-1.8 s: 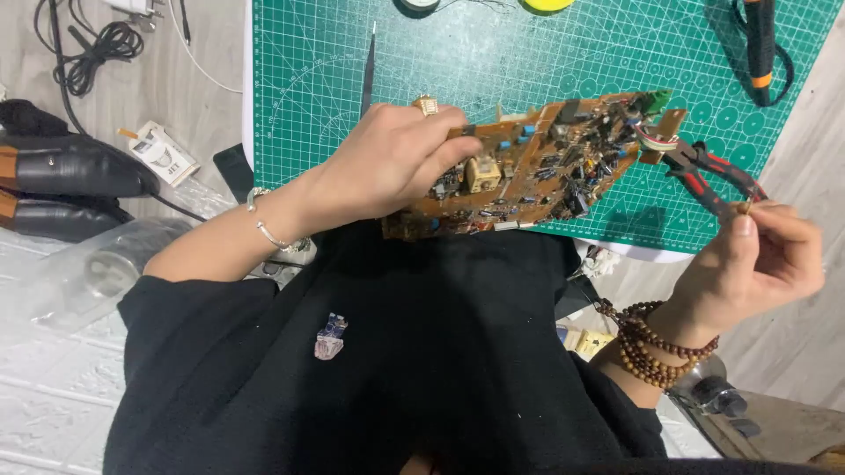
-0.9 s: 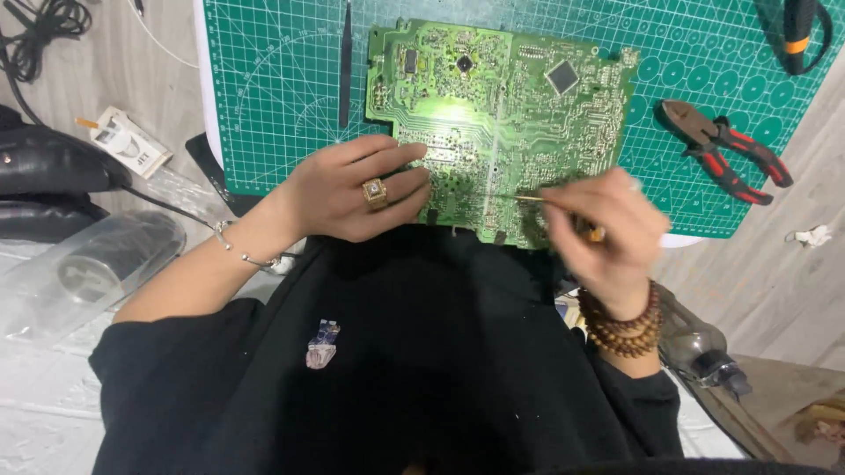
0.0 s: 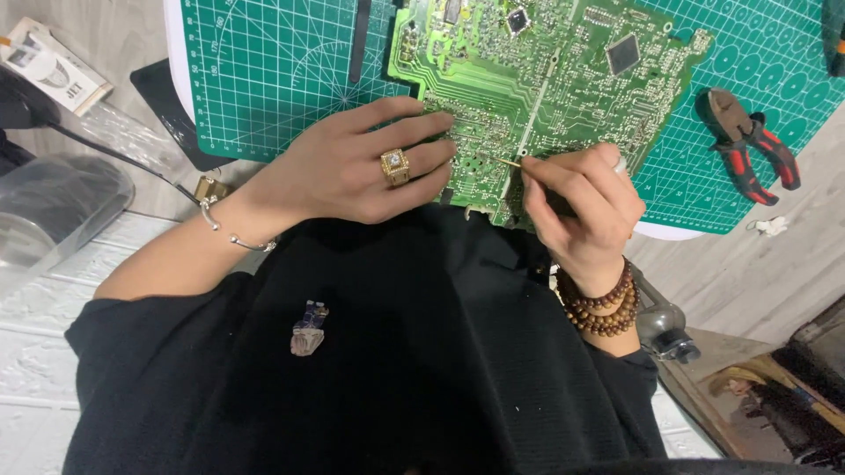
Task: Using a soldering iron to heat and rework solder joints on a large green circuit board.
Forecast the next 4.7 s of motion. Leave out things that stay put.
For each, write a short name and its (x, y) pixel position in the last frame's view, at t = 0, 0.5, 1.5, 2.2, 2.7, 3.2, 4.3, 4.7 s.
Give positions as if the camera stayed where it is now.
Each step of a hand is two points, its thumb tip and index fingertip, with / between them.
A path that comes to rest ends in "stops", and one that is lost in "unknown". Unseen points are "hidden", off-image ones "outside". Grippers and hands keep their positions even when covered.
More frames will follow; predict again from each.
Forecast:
large green circuit board: (539, 103) (538, 110) (538, 110) (538, 110) (538, 117) (538, 113) (538, 75) (544, 81)
black and orange soldering iron: (837, 33) (837, 33) (837, 33) (837, 33) (837, 33) hidden (680, 216) (680, 210)
thin flux applicator stick: (508, 162) (509, 158) (500, 165) outside outside hidden hidden hidden
left hand: (452, 173)/(452, 160) (450, 173)/(450, 160) (451, 186)/(451, 159) (430, 185)/(424, 164) (435, 185)/(434, 159) (437, 199)/(438, 161) (485, 193)/(455, 133) (485, 191)/(460, 131)
right hand: (526, 168)/(516, 167) (527, 164)/(516, 163) (533, 165)/(515, 169) outside outside unknown

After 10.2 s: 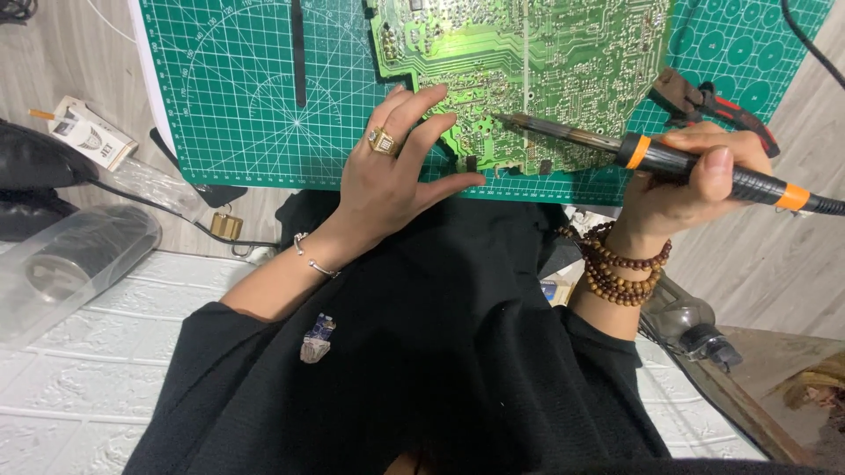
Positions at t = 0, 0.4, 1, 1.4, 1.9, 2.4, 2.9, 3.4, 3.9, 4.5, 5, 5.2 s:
black and orange soldering iron: (663, 160) (661, 159) (659, 158) (658, 160) (659, 160) (654, 151) (644, 140) (642, 136) (643, 135) (638, 137) (631, 143) (633, 142)
right hand: (725, 155)/(685, 147) (722, 154)/(683, 145) (718, 153)/(680, 146) (718, 156)/(681, 146) (718, 155)/(682, 148) (712, 140)/(675, 139) (702, 130)/(666, 130) (698, 124)/(656, 124) (700, 126)/(657, 125) (694, 128)/(653, 123) (688, 135)/(647, 129) (688, 135)/(648, 130)

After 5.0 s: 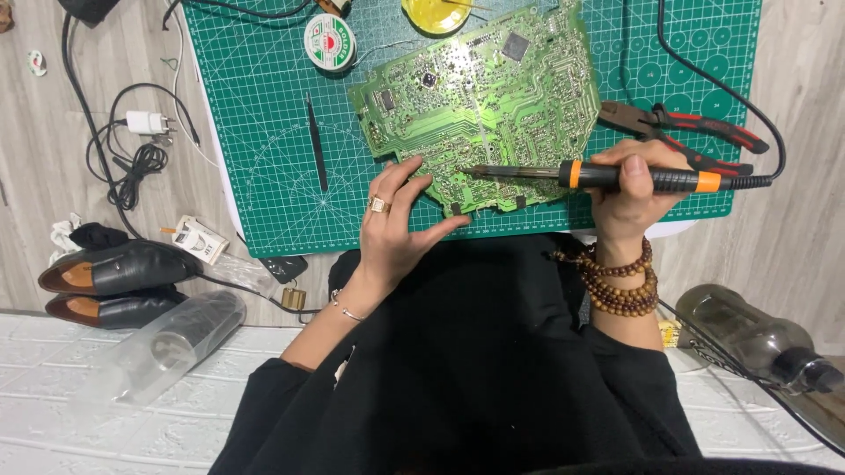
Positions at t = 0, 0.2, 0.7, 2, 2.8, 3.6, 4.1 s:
black and orange soldering iron: (594, 174) (596, 174) (601, 172) (601, 169) (524, 240) (538, 219) (602, 162)
left hand: (470, 214)/(430, 174) (470, 213)/(430, 173) (470, 214)/(431, 175) (468, 211)/(432, 177) (426, 290)/(395, 259) (434, 272)/(398, 236) (465, 222)/(424, 179)
right hand: (638, 159)/(609, 160) (639, 159)/(611, 160) (645, 156)/(616, 160) (645, 151)/(618, 158) (546, 224)/(529, 233) (563, 201)/(540, 211) (644, 145)/(609, 159)

